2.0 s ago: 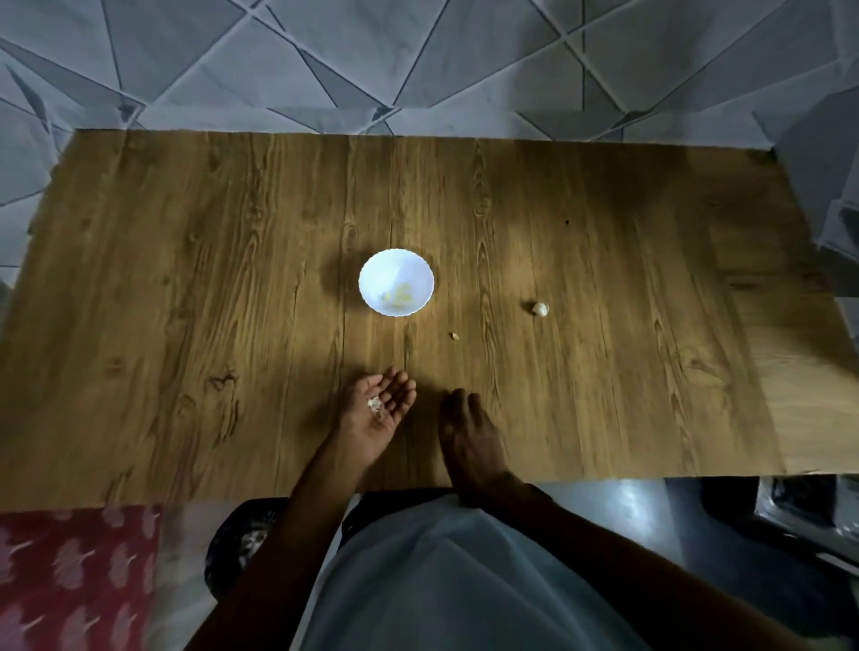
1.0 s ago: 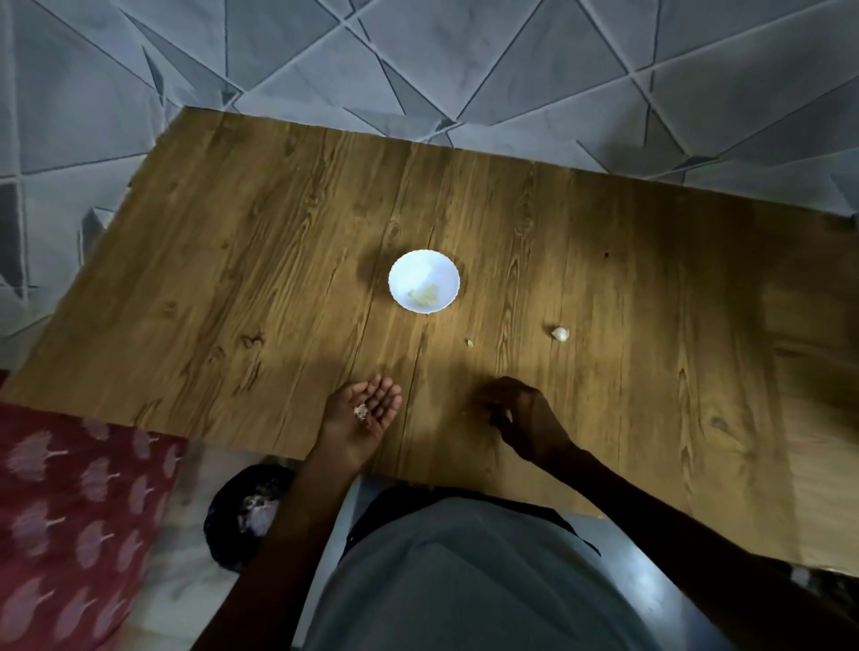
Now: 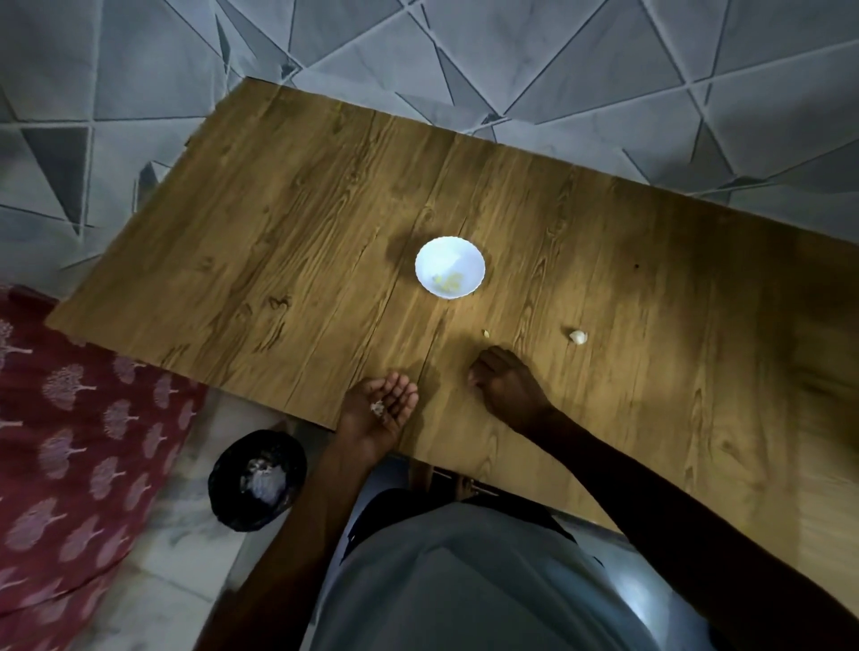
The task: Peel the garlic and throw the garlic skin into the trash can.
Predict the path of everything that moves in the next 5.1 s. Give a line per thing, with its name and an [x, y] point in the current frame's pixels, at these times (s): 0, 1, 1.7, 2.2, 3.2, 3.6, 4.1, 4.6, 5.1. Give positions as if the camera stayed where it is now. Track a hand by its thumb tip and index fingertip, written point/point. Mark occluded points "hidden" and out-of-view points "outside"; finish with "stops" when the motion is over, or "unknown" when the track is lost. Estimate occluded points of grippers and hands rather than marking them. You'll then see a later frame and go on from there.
bunch of garlic skins: [377, 407] [394, 396] [387, 402] [252, 464] hidden hidden hidden hidden hidden
left hand: [388, 384]/[402, 376] [403, 372]/[417, 363] [392, 381]/[407, 371] [254, 438]/[255, 425] [209, 501]/[231, 479] [178, 492]/[191, 485] [162, 451]/[168, 441] [416, 367]/[424, 366] [478, 338]/[493, 326]
right hand: [480, 377]/[477, 385] [488, 385]/[484, 381] [450, 388]/[446, 395] [262, 459]/[253, 463] [237, 481]/[239, 477] [211, 496]/[214, 493] [175, 456]/[163, 455] [464, 388]/[454, 380] [529, 352]/[523, 344]

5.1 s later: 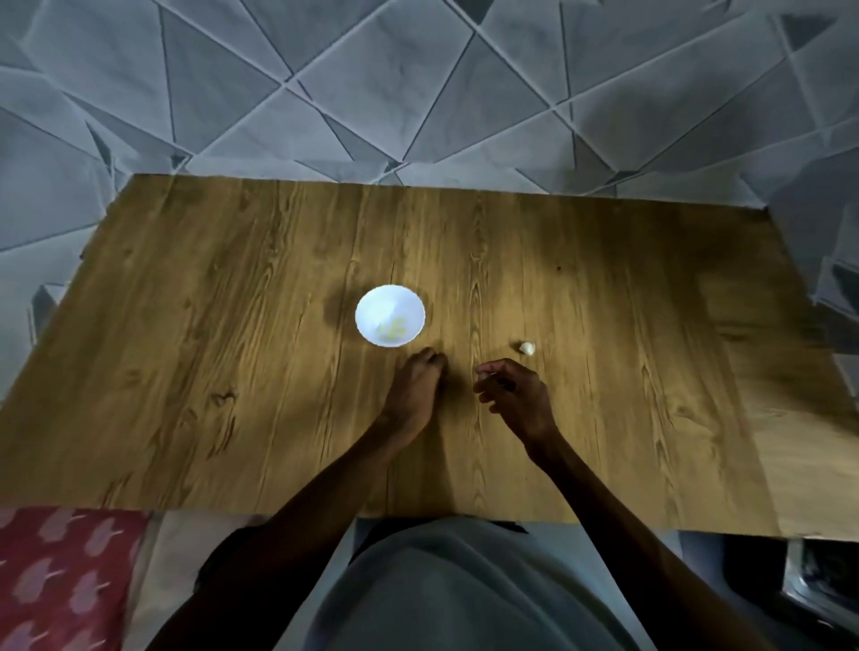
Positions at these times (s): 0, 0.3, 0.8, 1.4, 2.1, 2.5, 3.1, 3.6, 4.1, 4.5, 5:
garlic bulb: [528, 348] [528, 348] [520, 346] [514, 353] [522, 346] [520, 347] [515, 357] [515, 357] [516, 363] [510, 353] [500, 350]
left hand: [436, 375]/[447, 360] [396, 315]/[404, 320] [403, 312]/[414, 313] [519, 349]/[506, 344] [527, 342]/[522, 334] [525, 346]/[517, 335] [520, 361]/[499, 345] [522, 354]/[502, 344] [520, 363]/[514, 353] [520, 354]/[518, 346] [496, 363]/[493, 355]
right hand: [486, 378]/[478, 372] [489, 360]/[476, 352] [528, 351]/[523, 341] [520, 345]/[520, 342] [533, 345]/[533, 334] [534, 343]/[529, 334] [525, 347]/[522, 345] [522, 350]/[523, 348] [523, 357]/[527, 352] [544, 358]/[541, 350] [536, 388]/[532, 386]

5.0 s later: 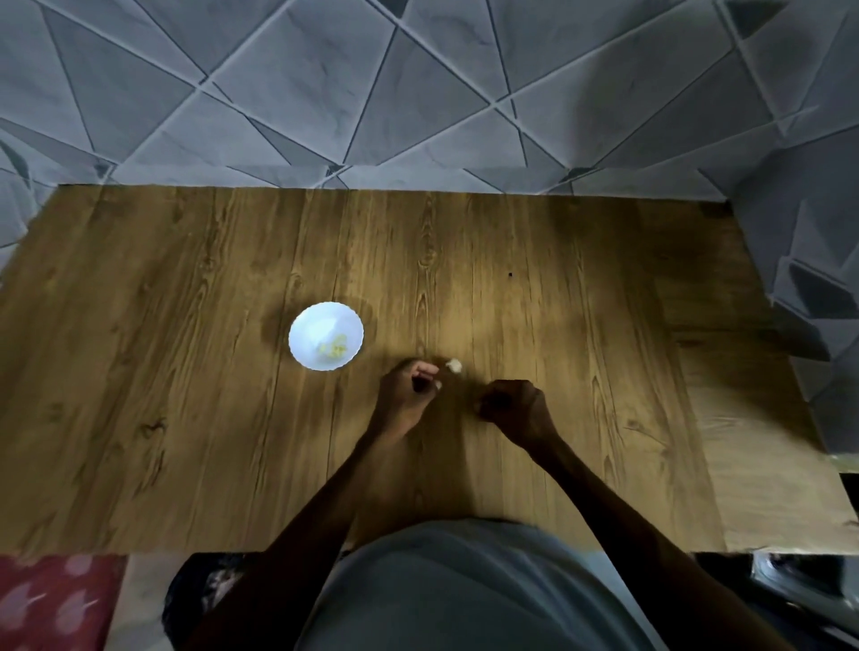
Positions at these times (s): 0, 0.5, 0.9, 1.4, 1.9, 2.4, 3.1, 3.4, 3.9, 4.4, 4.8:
small garlic clove: hidden hidden hidden [442, 409] [436, 404] [439, 402] [433, 403] [421, 400] [431, 401] [430, 399] [422, 381]
left hand: [439, 383]/[437, 373] [406, 410]/[407, 399] [404, 407]/[402, 397] [420, 415]/[423, 411] [423, 414]/[427, 411] [421, 404]/[428, 404] [417, 404]/[419, 398] [407, 405]/[410, 402] [412, 402]/[418, 400] [410, 402]/[419, 398] [414, 389]/[422, 389]
right hand: [481, 407]/[477, 405] [449, 413]/[445, 411] [450, 414]/[449, 417] [447, 406]/[444, 409] [440, 406]/[436, 401] [444, 406]/[434, 385] [436, 398]/[435, 390] [446, 389]/[439, 383] [434, 396]/[429, 399] [446, 401]/[431, 401] [453, 400]/[446, 406]

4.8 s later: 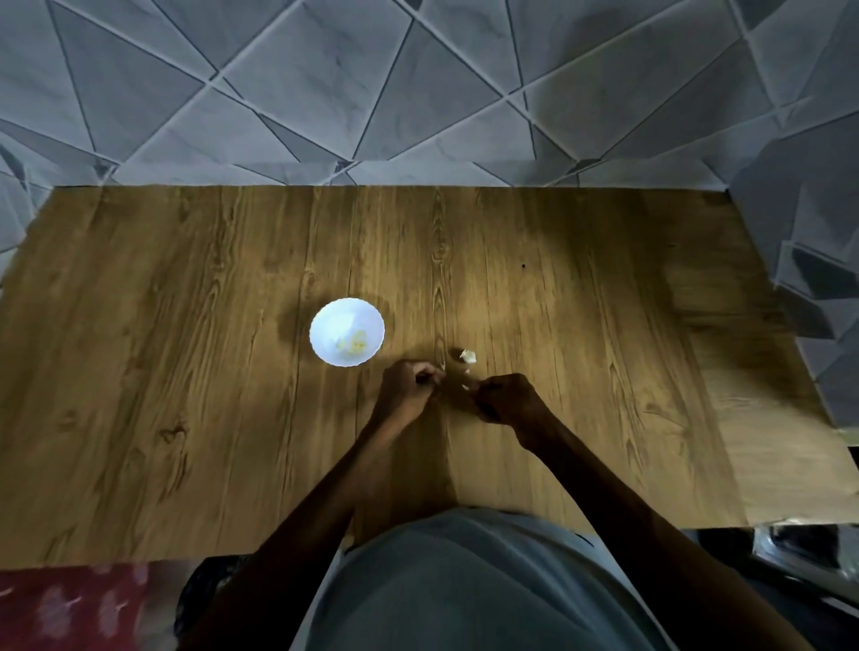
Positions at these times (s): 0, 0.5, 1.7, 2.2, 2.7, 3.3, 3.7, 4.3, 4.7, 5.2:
small garlic clove: [440, 375] [408, 382] stops
bunch of garlic skins: [443, 366] [443, 366] hidden [401, 390] [378, 399] [343, 446] [291, 524] hidden hidden hidden
left hand: [438, 381]/[446, 381] [431, 398]/[433, 396] [397, 365]/[412, 367] [403, 363]/[410, 361] [381, 371]/[386, 371] [343, 414]/[353, 413] [275, 493]/[285, 484] outside/[119, 649] outside/[200, 619] outside/[154, 650]
right hand: [478, 391]/[471, 397] [475, 391]/[470, 396] [432, 381]/[426, 367] [461, 355]/[456, 350] [464, 380]/[457, 376] [416, 426]/[404, 420] [278, 537]/[257, 540] outside [198, 637]/[207, 628] [167, 647]/[171, 643]

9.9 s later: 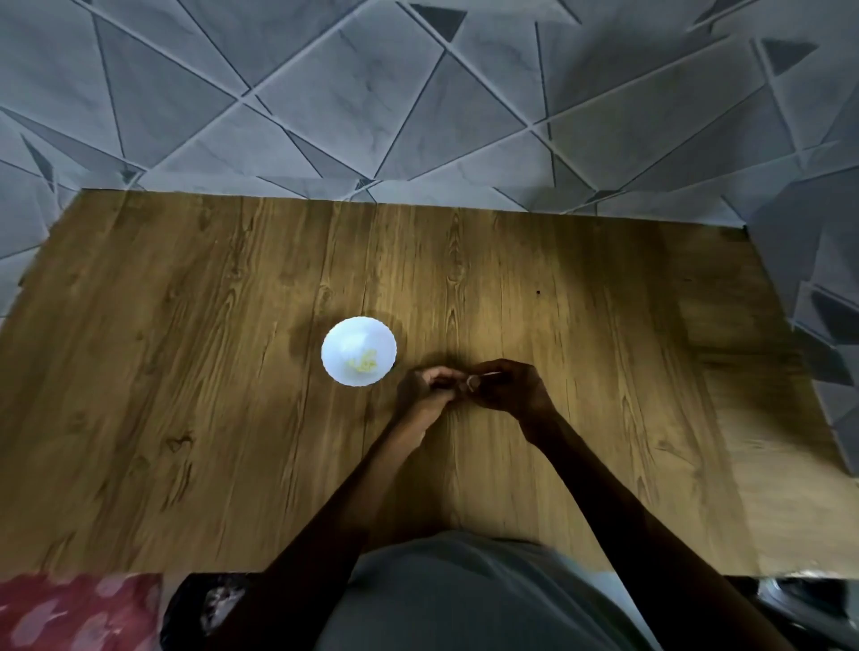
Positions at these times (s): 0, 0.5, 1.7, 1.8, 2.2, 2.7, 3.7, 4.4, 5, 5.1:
small garlic clove: hidden hidden hidden hidden hidden hidden [462, 402] [462, 414] [463, 424] [458, 421]
left hand: [461, 388]/[462, 378] [450, 390]/[457, 383] [465, 390]/[464, 381] [467, 388]/[463, 381] [471, 387]/[463, 387] [470, 386]/[461, 377] [453, 406]/[455, 399] [433, 429]/[426, 397] [450, 426]/[451, 421] [448, 427]/[449, 421]
right hand: [473, 383]/[473, 373] [480, 385]/[479, 376] [475, 387]/[473, 380] [474, 386]/[472, 381] [476, 387]/[474, 383] [475, 386]/[478, 379] [470, 405]/[465, 398] [485, 426]/[483, 423] [475, 422]/[469, 422] [470, 421]/[466, 420]

